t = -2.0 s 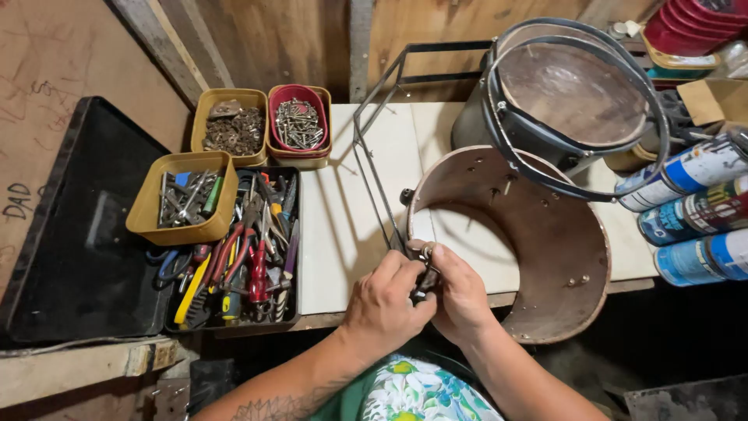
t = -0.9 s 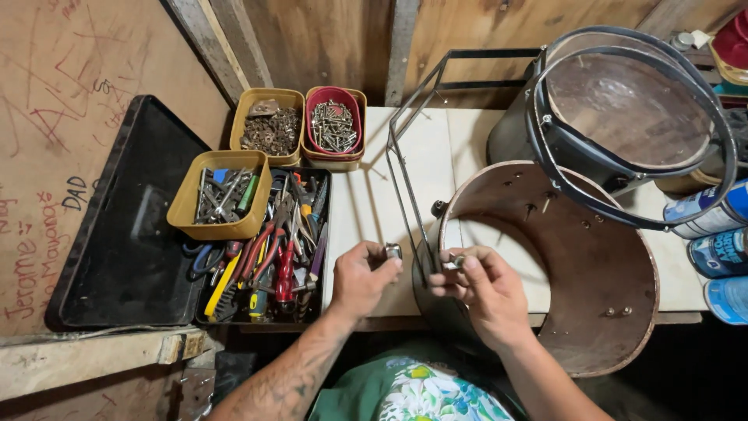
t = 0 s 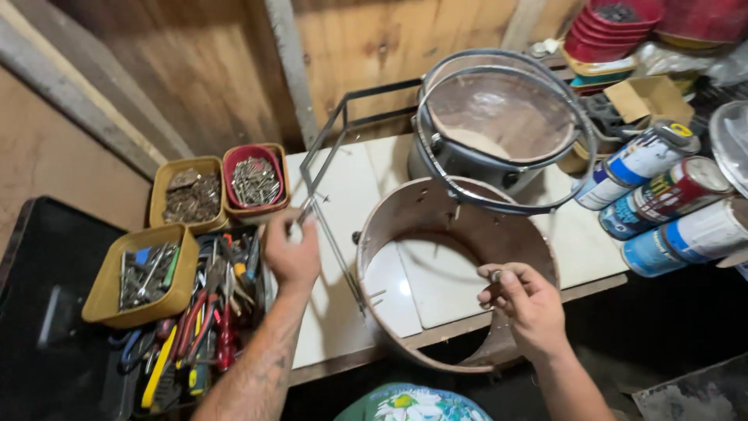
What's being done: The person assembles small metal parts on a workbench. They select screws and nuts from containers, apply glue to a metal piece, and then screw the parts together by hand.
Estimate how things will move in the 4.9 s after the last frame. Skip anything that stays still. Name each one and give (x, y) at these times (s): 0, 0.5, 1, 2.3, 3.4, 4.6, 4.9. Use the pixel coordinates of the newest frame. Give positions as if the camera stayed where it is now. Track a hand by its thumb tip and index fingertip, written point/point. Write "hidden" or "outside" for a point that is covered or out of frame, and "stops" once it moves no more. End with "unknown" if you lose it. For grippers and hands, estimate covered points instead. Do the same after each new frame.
chrome drum lug: (297, 225) (501, 133) hidden (495, 141) (495, 141) (471, 121) (419, 184)
screw with washer: (494, 276) hidden hidden hidden (525, 148) stops
small metal screw: hidden hidden hidden (383, 252) (490, 220) (511, 158) (516, 144)
left hand: (307, 217)/(300, 217) (495, 137)/(497, 135) (532, 142)/(524, 135) (381, 251)/(373, 245) (464, 230)/(467, 217) (344, 271)/(343, 265) (212, 250)/(213, 245)
right hand: (504, 274)/(496, 277) (555, 148)/(545, 151) (517, 141)/(511, 143) (507, 149)/(505, 136) (480, 222)/(475, 212) (470, 126)/(461, 114) (425, 181)/(421, 169)

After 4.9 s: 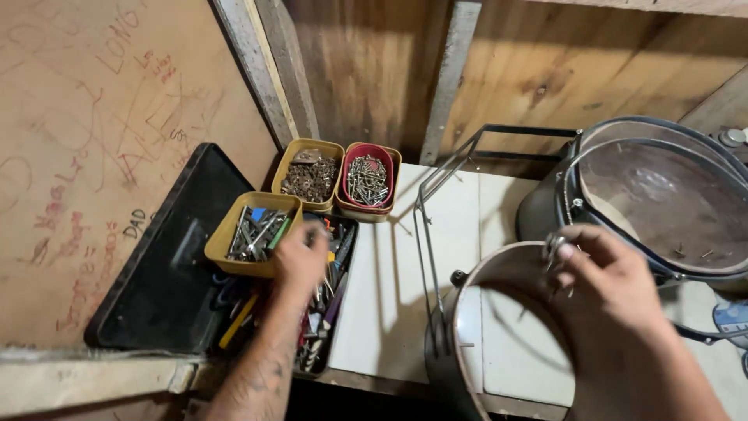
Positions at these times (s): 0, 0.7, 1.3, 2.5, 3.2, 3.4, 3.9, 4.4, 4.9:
chrome drum lug: (554, 250) (442, 297) (442, 303) (445, 309) stops
left hand: (320, 234)/(323, 230) (295, 168)/(293, 169) (304, 171)/(309, 170) (291, 166)/(291, 166) (296, 170)/(295, 170) (297, 169)/(298, 169) (297, 170)/(302, 165) (312, 177)/(325, 173) (330, 175)/(329, 177)
right hand: (564, 251)/(561, 234) (441, 306)/(446, 285) (448, 310)/(450, 291) (452, 319)/(453, 298) stops

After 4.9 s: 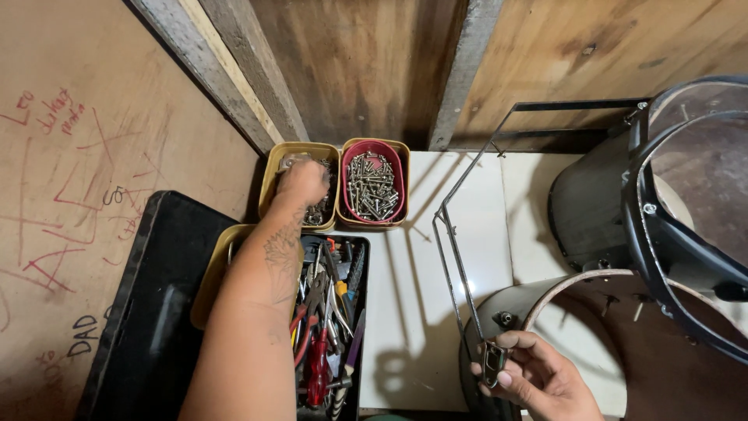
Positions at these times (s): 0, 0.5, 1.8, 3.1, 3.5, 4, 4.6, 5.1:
left hand: (327, 188)/(325, 189) (286, 185)/(298, 170) (310, 191)/(307, 193) (299, 189)/(317, 177) (300, 181)/(317, 168) (291, 188)/(297, 184) (292, 203)/(302, 201) (300, 220)/(310, 215)

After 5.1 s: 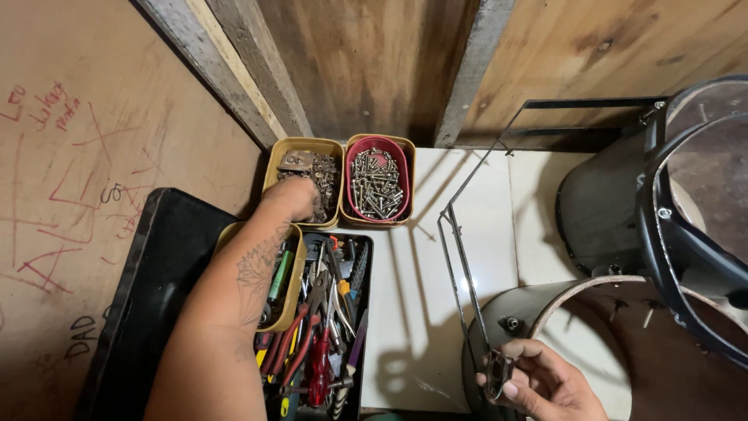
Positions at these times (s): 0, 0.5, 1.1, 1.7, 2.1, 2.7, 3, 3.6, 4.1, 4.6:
left hand: (303, 218)/(313, 213) (314, 207)/(318, 205) (363, 212)/(377, 184) (350, 186)/(338, 180) (319, 209)/(300, 201) (282, 195)/(296, 177) (273, 183)/(293, 155) (281, 201)/(309, 175) (277, 195)/(290, 183) (303, 201)/(309, 185)
right hand: (509, 391)/(504, 354) (504, 387)/(503, 355) (495, 379)/(495, 347) (495, 385)/(491, 352) (497, 388)/(496, 352) (500, 394)/(498, 355) stops

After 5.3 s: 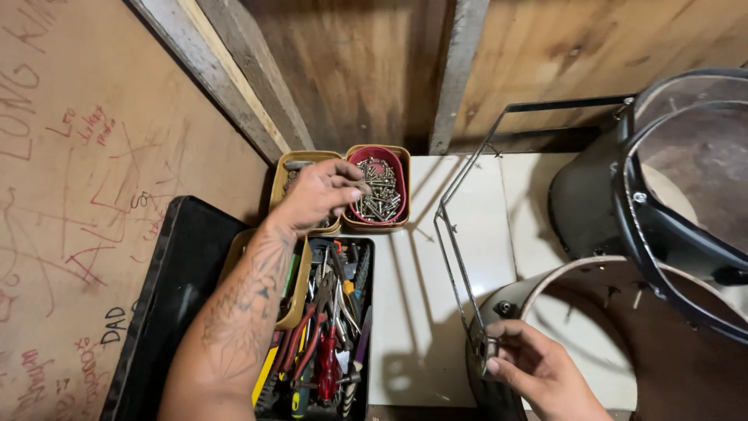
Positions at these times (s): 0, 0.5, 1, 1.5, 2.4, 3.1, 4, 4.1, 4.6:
chrome drum lug: (486, 353) (483, 348) (523, 384) outside outside outside outside outside (534, 417)
small threaded nut: (363, 194) (420, 263) (532, 384) outside outside outside outside hidden hidden
left hand: (357, 194)/(361, 180) (416, 269)/(427, 237) (526, 390)/(541, 351) outside outside outside outside outside (287, 193)/(273, 209)
right hand: (490, 366)/(487, 336) (485, 359)/(484, 333) (529, 402)/(525, 357) outside outside outside outside outside outside/(533, 393)

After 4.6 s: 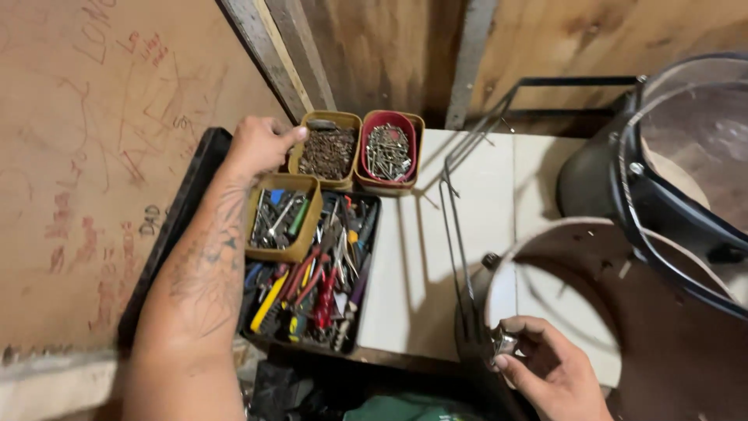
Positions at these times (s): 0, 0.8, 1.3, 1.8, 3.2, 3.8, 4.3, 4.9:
chrome drum lug: (501, 347) (477, 318) (477, 312) (486, 320) (476, 304) (475, 297) (469, 283) (605, 380)
small threaded nut: hidden hidden hidden hidden hidden (331, 132) (379, 129) (549, 282)
left hand: (306, 130)/(292, 144) (307, 159)/(313, 157) (311, 158)/(310, 153) (301, 157)/(308, 154) (293, 160)/(322, 154) (330, 132)/(330, 121) (372, 130)/(383, 124) (550, 284)/(545, 283)
right hand: (498, 359)/(504, 329) (467, 335)/(479, 307) (466, 327)/(477, 304) (485, 348)/(496, 304) (472, 323)/(484, 288) (468, 310)/(479, 285) (462, 294)/(469, 267) (581, 343)/(568, 332)

